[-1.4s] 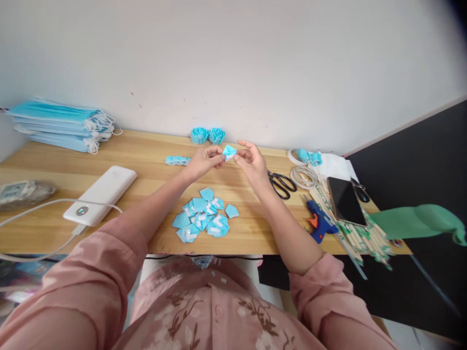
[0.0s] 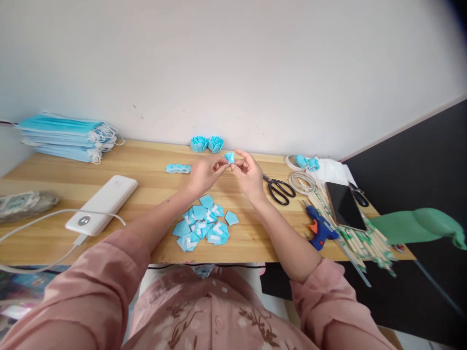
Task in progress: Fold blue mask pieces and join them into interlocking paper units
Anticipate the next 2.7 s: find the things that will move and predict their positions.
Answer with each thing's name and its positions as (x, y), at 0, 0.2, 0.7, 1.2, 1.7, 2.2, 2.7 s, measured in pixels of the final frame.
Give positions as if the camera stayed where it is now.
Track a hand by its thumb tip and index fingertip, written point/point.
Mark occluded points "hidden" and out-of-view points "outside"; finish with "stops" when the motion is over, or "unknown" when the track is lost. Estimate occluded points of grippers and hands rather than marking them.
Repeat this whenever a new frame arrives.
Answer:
folded blue mask piece: (230, 157) (230, 157) (232, 159) (232, 160) (231, 157) (231, 158) (240, 153)
left hand: (226, 165)/(226, 166) (226, 164)/(227, 166) (225, 165)/(229, 169) (224, 166)/(227, 169) (226, 163)/(228, 166) (224, 162)/(225, 165) (244, 197)/(242, 200)
right hand: (231, 165)/(234, 150) (232, 165)/(234, 150) (232, 167)/(233, 150) (232, 166)/(233, 150) (232, 165)/(235, 150) (231, 165)/(235, 148) (242, 158)/(247, 145)

